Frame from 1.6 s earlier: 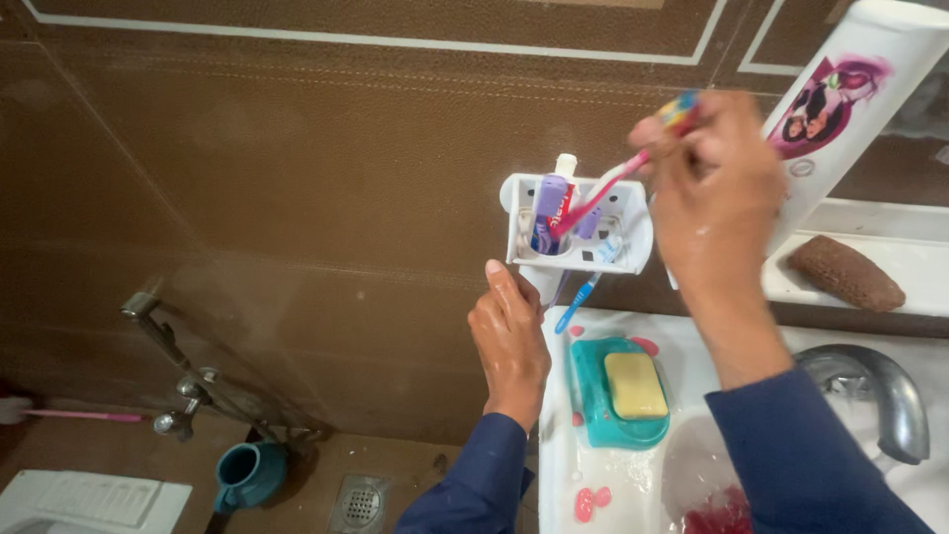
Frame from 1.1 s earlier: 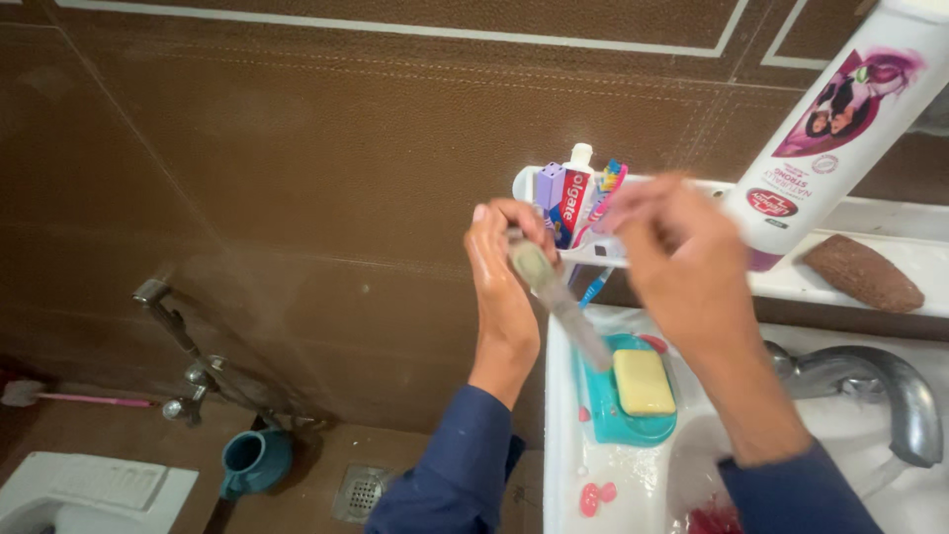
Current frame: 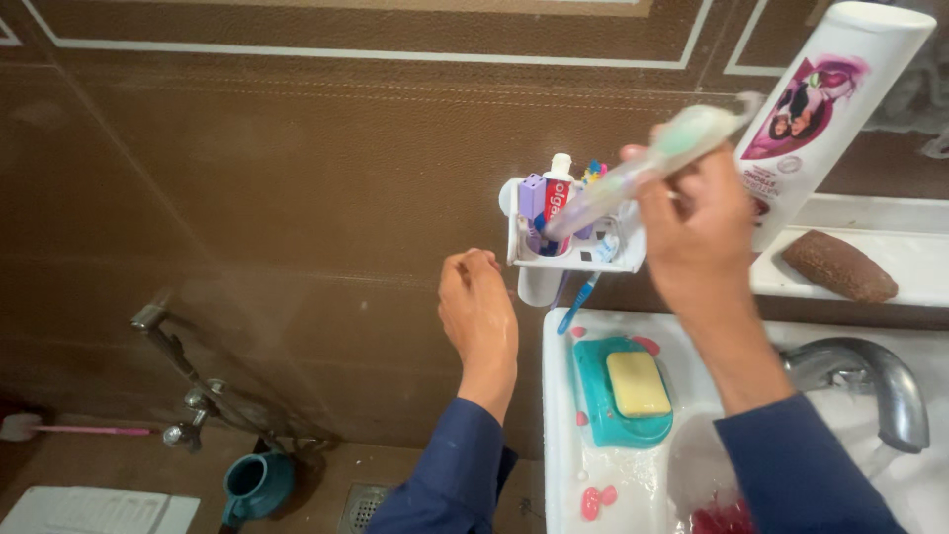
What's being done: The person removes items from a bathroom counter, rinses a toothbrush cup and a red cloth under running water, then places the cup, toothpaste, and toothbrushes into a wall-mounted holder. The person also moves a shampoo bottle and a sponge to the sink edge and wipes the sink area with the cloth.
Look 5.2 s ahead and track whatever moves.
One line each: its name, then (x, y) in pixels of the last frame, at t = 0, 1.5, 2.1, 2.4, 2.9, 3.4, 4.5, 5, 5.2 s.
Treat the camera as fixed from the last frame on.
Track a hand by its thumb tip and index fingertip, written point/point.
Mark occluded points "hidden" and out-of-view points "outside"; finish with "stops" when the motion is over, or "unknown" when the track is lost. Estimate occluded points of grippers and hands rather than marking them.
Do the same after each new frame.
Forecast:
toothbrush in clear case: (641, 172) (562, 193) stops
red cloth: (721, 519) (721, 519) (721, 519) (721, 519) outside outside hidden outside outside
left hand: (475, 249)/(494, 258) (496, 252)/(486, 244) (527, 284)/(525, 278) (586, 332)/(590, 325) (639, 396)/(637, 399) (758, 473)/(762, 475) (860, 479)/(856, 478) (803, 469)/(838, 478) (806, 457)/(834, 483)
right hand: (646, 171)/(662, 137) (552, 209)/(577, 203) (611, 316)/(622, 310) (710, 464)/(723, 466) (741, 492)/(724, 497) (855, 501)/(816, 503) (821, 467)/(787, 465) (811, 469)/(810, 468) (848, 459)/(813, 473)

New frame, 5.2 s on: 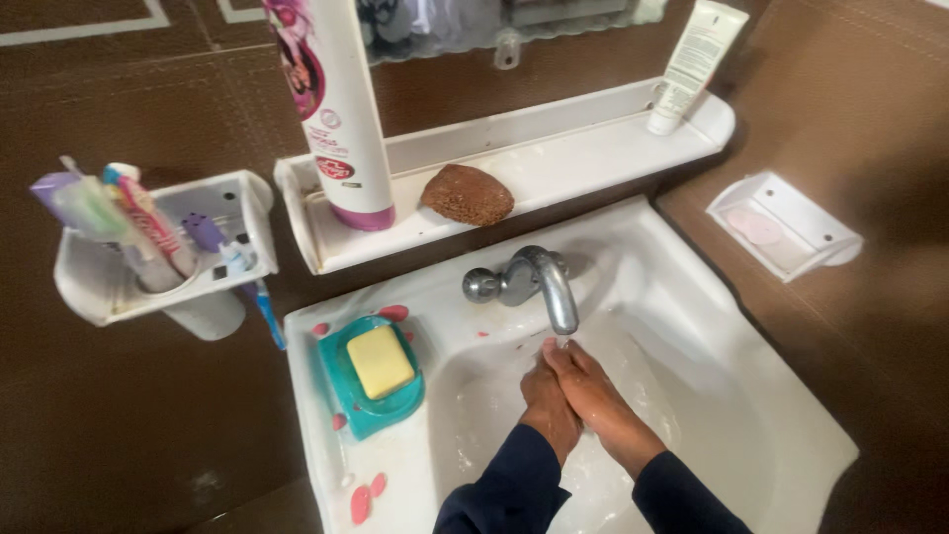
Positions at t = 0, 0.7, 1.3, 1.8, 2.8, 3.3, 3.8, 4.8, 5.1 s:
red cloth: (561, 365) (575, 380) (606, 400) (585, 383) (539, 337) (481, 448) outside (274, 498) (343, 415)
brown pumice stone: (467, 194) (467, 194) (467, 194) (467, 194) (470, 174) (443, 370) (411, 469) (359, 486) (359, 486)
left hand: (543, 350)/(568, 360) (537, 343)/(552, 350) (572, 387)/(538, 376) (483, 320)/(497, 323) (449, 274)/(455, 286) (399, 371)/(429, 357) (309, 493)/(316, 486) (281, 432)/(290, 428) (340, 354)/(354, 354)
right hand: (554, 345)/(544, 364) (564, 362)/(551, 342) (555, 372)/(550, 375) (522, 317)/(517, 321) (456, 184)/(485, 141) (427, 391)/(448, 355) (380, 494)/(411, 453) (386, 420)/(391, 409) (464, 196)/(480, 196)

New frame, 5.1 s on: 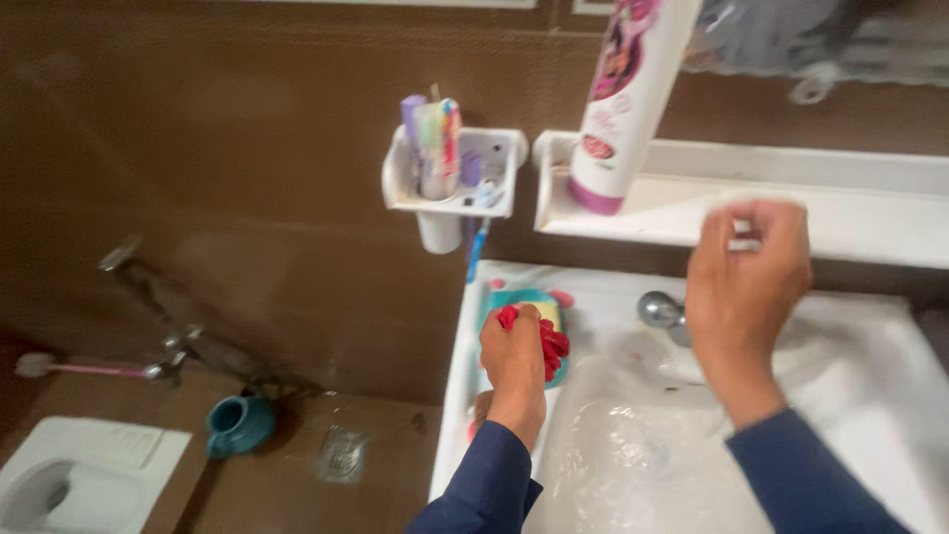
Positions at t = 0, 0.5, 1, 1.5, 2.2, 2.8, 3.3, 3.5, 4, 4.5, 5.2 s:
red cloth: (546, 341) (593, 301) (506, 327) (462, 402) (454, 389) (473, 374) (492, 366) (519, 365) (556, 360) (557, 358) (567, 356)
white and pink shampoo bottle: (629, 89) (623, 81) (676, 274) (619, 338) (602, 266) (591, 275) (595, 294) (648, 321) (858, 357) (820, 324) (848, 327)
left hand: (527, 306)/(535, 312) (574, 260)/(582, 270) (486, 292)/(492, 298) (436, 366)/(443, 365) (431, 356)/(438, 355) (450, 342)/(457, 342) (509, 361)/(495, 332) (536, 358)/(520, 330) (574, 354)/(557, 328) (571, 347)/(553, 325) (581, 347)/(564, 325)
right hand: (710, 209)/(725, 214) (576, 156)/(618, 144) (605, 367)/(629, 337) (578, 396)/(615, 385) (573, 300)/(612, 282) (567, 307)/(617, 288) (565, 306)/(607, 296) (603, 344)/(646, 330) (850, 344)/(850, 351) (835, 318)/(815, 319) (849, 334)/(832, 345)

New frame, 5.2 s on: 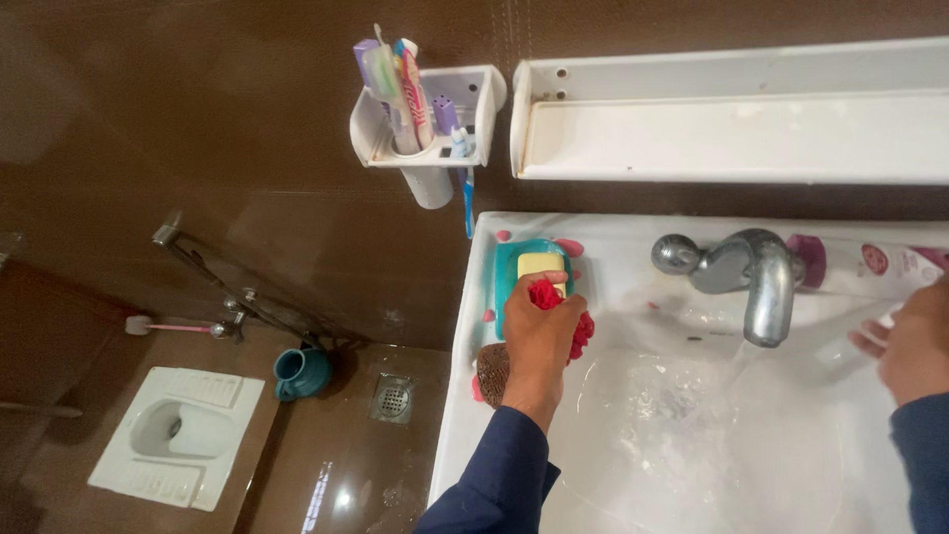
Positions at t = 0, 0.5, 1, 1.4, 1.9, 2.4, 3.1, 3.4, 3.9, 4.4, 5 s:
red cloth: (564, 313) (523, 317) (483, 320) (480, 316) (498, 316) (518, 315) (650, 325) (675, 313) (706, 311) (717, 304) (719, 308)
chrome tap knob: (796, 268) hidden hidden hidden hidden (804, 251) (790, 267) (791, 270) (771, 268) (785, 269) (790, 269)
left hand: (578, 304)/(562, 280) (533, 300)/(517, 284) (490, 304)/(478, 288) (484, 300)/(473, 284) (507, 306)/(496, 286) (529, 302)/(517, 280) (668, 308)/(647, 287) (691, 299)/(669, 277) (724, 294)/(701, 274) (739, 288)/(717, 269) (739, 290)/(718, 271)
right hand: (938, 277)/(915, 289) (622, 338)/(638, 329) (664, 346)/(684, 328) (720, 327)/(744, 302) (722, 305)/(742, 269) (748, 293)/(757, 243) (770, 304)/(764, 255) (767, 316)/(757, 252) (767, 296)/(741, 259) (789, 298)/(773, 262) (765, 301)/(754, 256)

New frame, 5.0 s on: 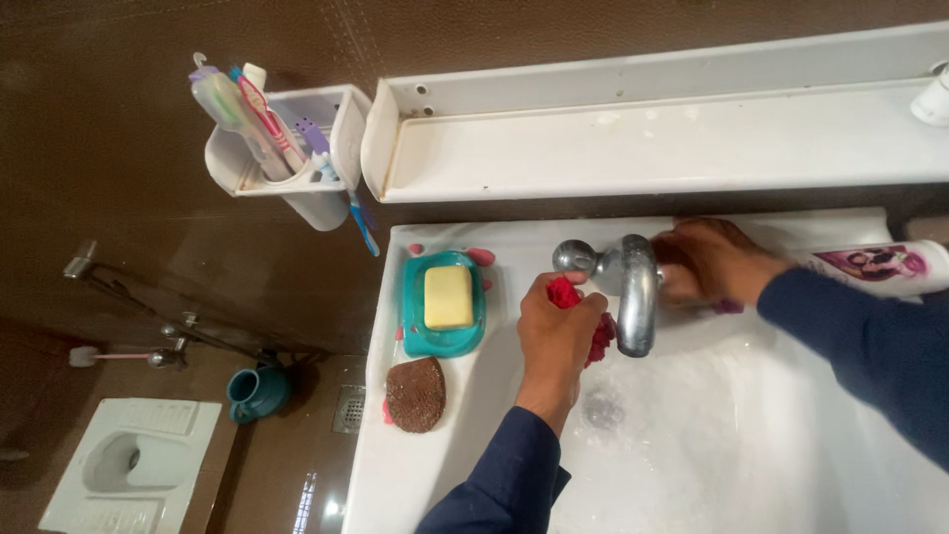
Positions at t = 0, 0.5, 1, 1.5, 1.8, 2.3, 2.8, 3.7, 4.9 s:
red cloth: (584, 317) (578, 316) (563, 319) (530, 338) (507, 369) (414, 366) (403, 341) (422, 365) (432, 373)
pink soap sliver: (480, 257) (480, 257) (480, 257) (480, 257) (480, 257) (461, 253) (461, 262) (437, 282) (437, 282)
left hand: (599, 300)/(585, 279) (589, 298)/(574, 278) (575, 300)/(560, 279) (540, 317)/(523, 296) (512, 349)/(499, 330) (412, 343)/(406, 328) (402, 326)/(399, 310) (420, 347)/(415, 325) (434, 354)/(428, 336)
right hand: (655, 298)/(646, 253) (661, 286)/(639, 252) (669, 290)/(656, 261) (618, 347)/(600, 337) (572, 376)/(563, 361) (462, 268)/(436, 248) (466, 263)/(466, 250) (643, 297)/(642, 272) (591, 415)/(587, 402)

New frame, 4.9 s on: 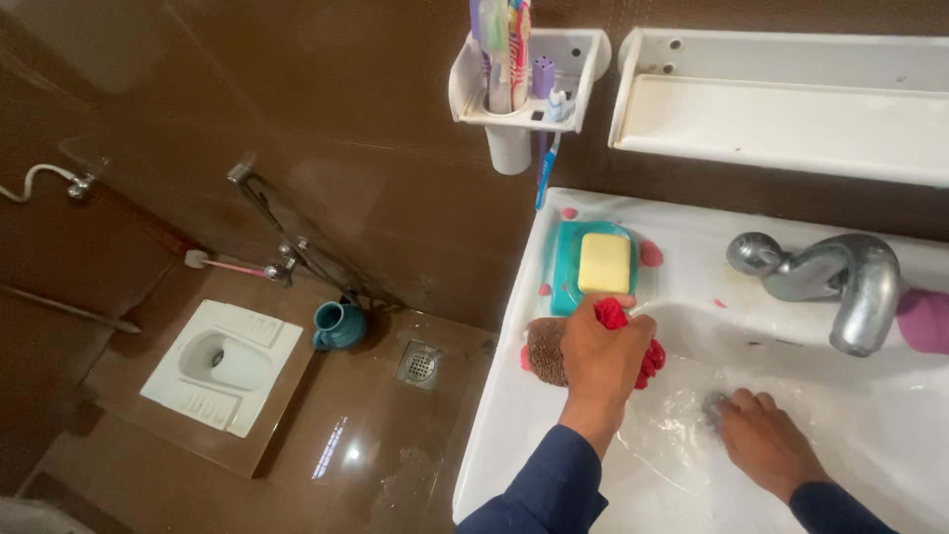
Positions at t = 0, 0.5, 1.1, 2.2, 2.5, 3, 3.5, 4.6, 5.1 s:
red cloth: (635, 341) (623, 343) (583, 341) (565, 335) (577, 342) (673, 358) (619, 329) (657, 423) (666, 428)
left hand: (646, 322)/(631, 304) (634, 325)/(622, 306) (587, 321)/(578, 306) (569, 316)/(560, 303) (582, 323)/(572, 312) (641, 337)/(662, 330) (604, 313)/(630, 287) (644, 371)/(679, 391) (594, 379)/(645, 384)
right hand: (730, 434)/(725, 419) (725, 417)/(717, 411) (686, 316)/(676, 307) (642, 250)/(623, 227) (649, 256)/(640, 241) (651, 286)/(648, 250) (628, 309)/(628, 288) (668, 436)/(654, 388) (620, 478)/(609, 402)

